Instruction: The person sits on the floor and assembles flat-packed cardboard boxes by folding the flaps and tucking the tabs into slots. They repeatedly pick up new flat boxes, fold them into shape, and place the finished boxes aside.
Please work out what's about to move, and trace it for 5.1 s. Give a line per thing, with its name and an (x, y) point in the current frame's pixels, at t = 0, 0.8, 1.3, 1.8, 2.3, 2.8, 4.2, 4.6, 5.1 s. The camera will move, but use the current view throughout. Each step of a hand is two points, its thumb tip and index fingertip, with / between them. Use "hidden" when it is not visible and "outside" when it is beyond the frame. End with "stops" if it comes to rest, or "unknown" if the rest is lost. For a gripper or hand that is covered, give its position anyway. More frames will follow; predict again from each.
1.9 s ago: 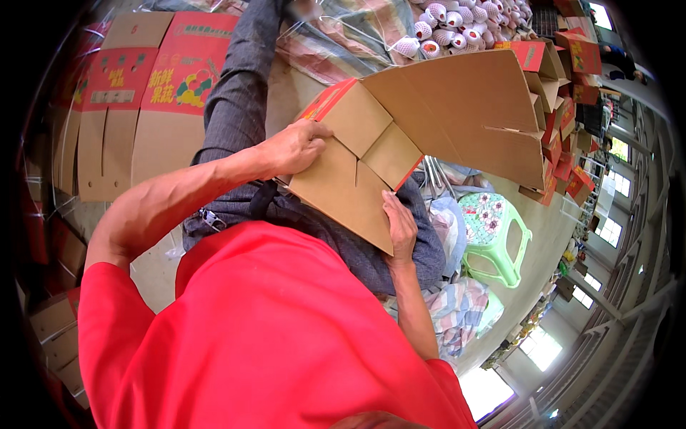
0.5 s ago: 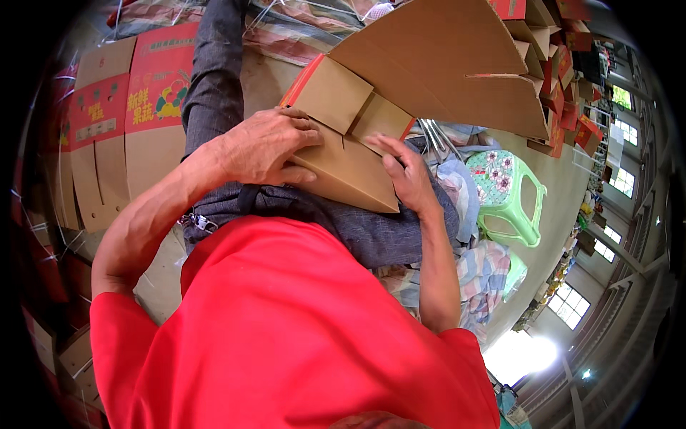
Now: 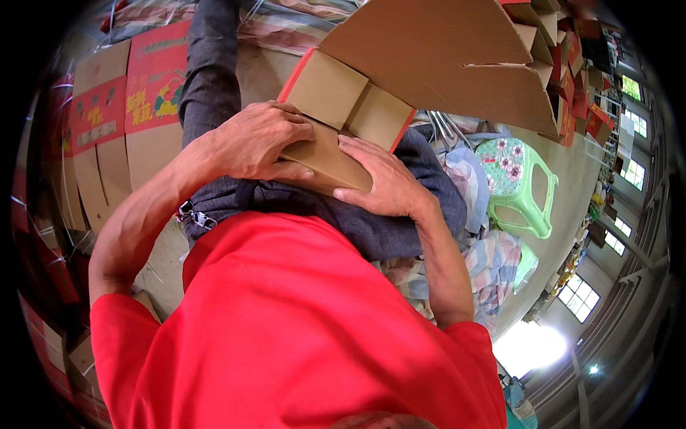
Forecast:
red and brown cardboard fruit box: (343, 124) (335, 124) (336, 127) (334, 119) (328, 126) (340, 120) (327, 111) (316, 115) (314, 119)
left hand: (308, 175)/(305, 139) (310, 176)/(302, 144) (312, 125)/(285, 69) (305, 110)/(282, 66) (336, 6)/(364, 40) (319, 147)/(340, 117) (315, 52)/(322, 31) (306, 71)/(317, 50) (309, 82)/(310, 59)
right hand: (340, 194)/(344, 143) (338, 193)/(346, 146) (350, 143)/(409, 111) (361, 145)/(395, 121) (362, 135)/(388, 113) (377, 156)/(393, 132) (355, 128)/(378, 105) (374, 118)/(428, 97) (388, 104)/(386, 69)

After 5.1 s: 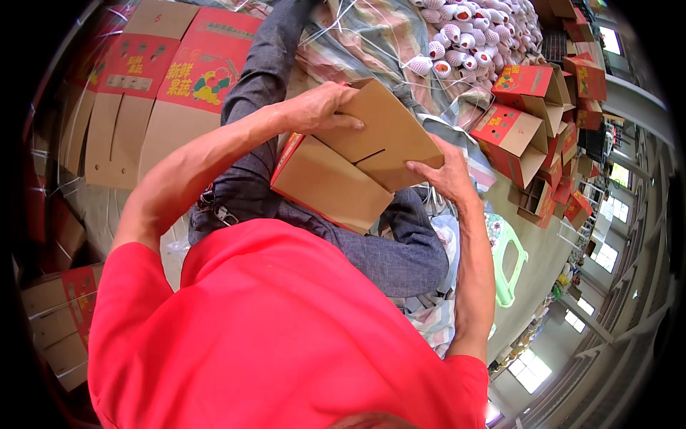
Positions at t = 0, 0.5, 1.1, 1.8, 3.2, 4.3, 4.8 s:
red and brown cardboard fruit box: (348, 159) (349, 170) (351, 159) (373, 167) (362, 132) (356, 145) (351, 153)
left hand: (360, 128)/(364, 108) (371, 131)/(387, 124) (326, 190)/(365, 153) (340, 120)/(324, 122) (327, 126)/(339, 118) (326, 146)/(327, 145) (331, 147)/(329, 145)
right hand: (410, 165)/(417, 136) (407, 177)/(417, 149) (351, 195)/(379, 168) (431, 191)/(436, 183) (402, 147)/(423, 135) (352, 140)/(356, 150) (349, 173)/(349, 171)

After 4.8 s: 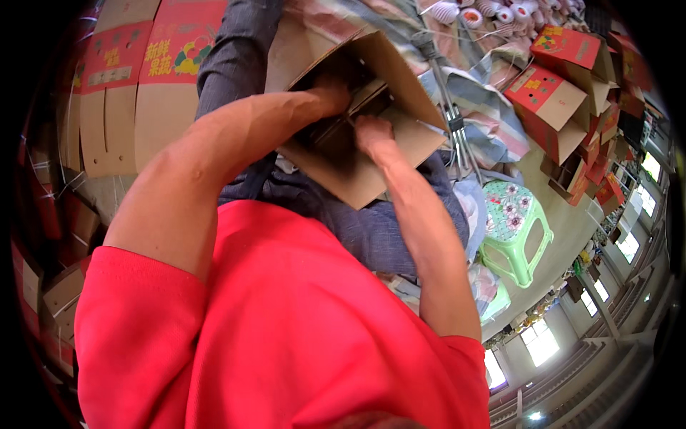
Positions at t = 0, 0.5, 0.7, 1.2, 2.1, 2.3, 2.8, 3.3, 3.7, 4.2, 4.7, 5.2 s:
red and brown cardboard fruit box: (356, 116) (367, 115) (362, 111) (410, 89) (636, 323) (636, 323) (636, 323) hidden hidden hidden hidden hidden
red and brown cardboard fruit box: (138, 85) (138, 85) (138, 85) (138, 85) (138, 85) (138, 85) (142, 83) (92, 89) hidden (434, 111) (416, 136) (417, 156)
left hand: (340, 103)/(338, 101) (329, 99)/(346, 67) (267, 81)/(260, 49) (229, 51)/(248, 42) (156, 86)/(145, 76) (146, 143)/(131, 148) (147, 149)/(155, 146) (105, 136)/(112, 128) unknown
right hand: (362, 132)/(362, 130) (365, 127)/(371, 125) (371, 118)/(380, 117) (385, 97)/(387, 90) (403, 75)/(406, 64) (393, 97)/(396, 77) (379, 96)/(382, 79) (386, 98)/(390, 82) (404, 99)/(409, 85) (574, 280)/(567, 202) (489, 268)/(461, 179) (484, 288)/(474, 249)

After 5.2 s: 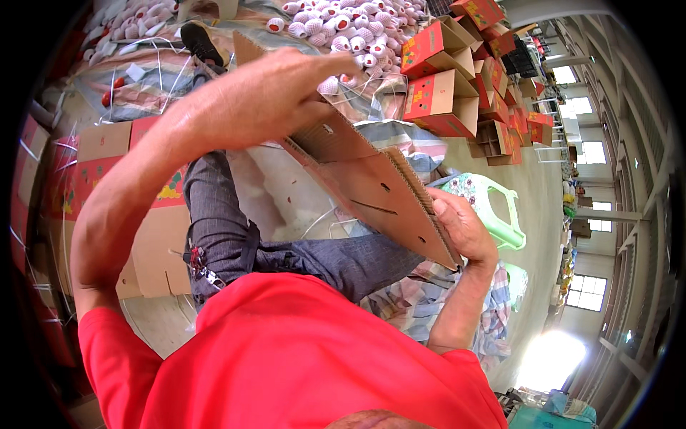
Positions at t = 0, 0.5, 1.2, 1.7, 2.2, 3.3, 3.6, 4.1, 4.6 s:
red and brown cardboard fruit box: (348, 177) (360, 177) (359, 155) (346, 188) (359, 149) (343, 159) (330, 167) (325, 192) (322, 175)
left hand: (322, 107)/(343, 83) (276, 110)/(278, 104) (314, 159)/(329, 133) (336, 206)/(368, 156) (276, 108)/(307, 69) (351, 157)/(349, 146) (330, 173)/(325, 166) (335, 165)/(339, 153) (286, 157)/(280, 100)
right hand: (432, 203)/(414, 197) (438, 184)/(459, 172) (463, 144)/(523, 157) (442, 190)/(439, 181) (447, 160)/(446, 121) (338, 158)/(327, 140) (323, 178)/(307, 161) (339, 184)/(336, 170) (333, 169)/(336, 161)

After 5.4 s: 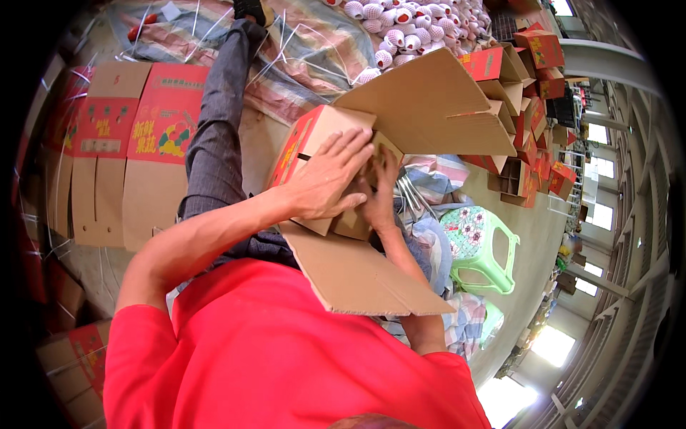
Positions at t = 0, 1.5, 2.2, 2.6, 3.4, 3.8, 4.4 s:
red and brown cardboard fruit box: (338, 177) (323, 179) (317, 192) (317, 193) (334, 183) (334, 179) (336, 175)
left hand: (359, 196)/(369, 145) (289, 185)/(290, 188) (256, 218)/(262, 194) (256, 220)/(265, 183) (297, 177)/(295, 163) (301, 230)/(308, 188) (316, 190)/(314, 165)
right hand: (364, 181)/(372, 155) (348, 178)/(368, 161) (356, 230)/(354, 218) (348, 236)/(346, 227) (357, 224)/(361, 209) (360, 222)/(363, 207) (407, 219)/(395, 207)

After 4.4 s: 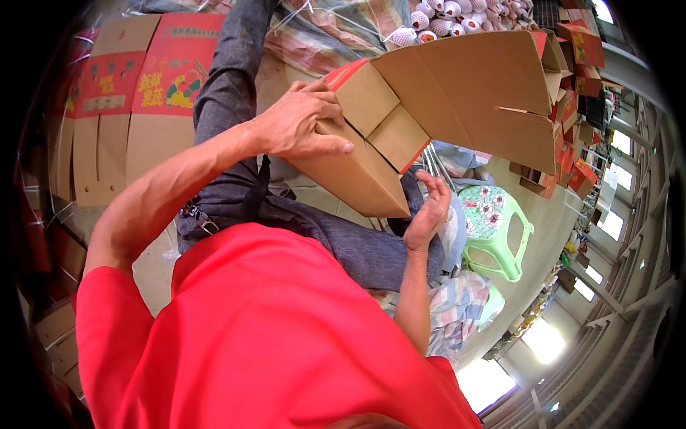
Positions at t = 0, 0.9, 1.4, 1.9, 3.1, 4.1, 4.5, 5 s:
red and brown cardboard fruit box: (362, 137) (347, 143) (350, 145) (351, 144) (345, 141) (343, 132) (327, 142) (325, 149)
left hand: (339, 151)/(338, 123) (325, 128)/(309, 87) (338, 165)/(362, 119) (401, 18)/(392, 29) (375, 114)/(388, 97) (343, 93)/(351, 76) (328, 116)/(339, 101) (326, 105)/(324, 80)
right hand: (433, 194)/(421, 179) (381, 161)/(384, 151) (371, 172)/(386, 161) (375, 165)/(384, 157) (365, 168)/(375, 153) (367, 158)/(384, 144) (383, 155)/(446, 148) (398, 146)/(401, 114)

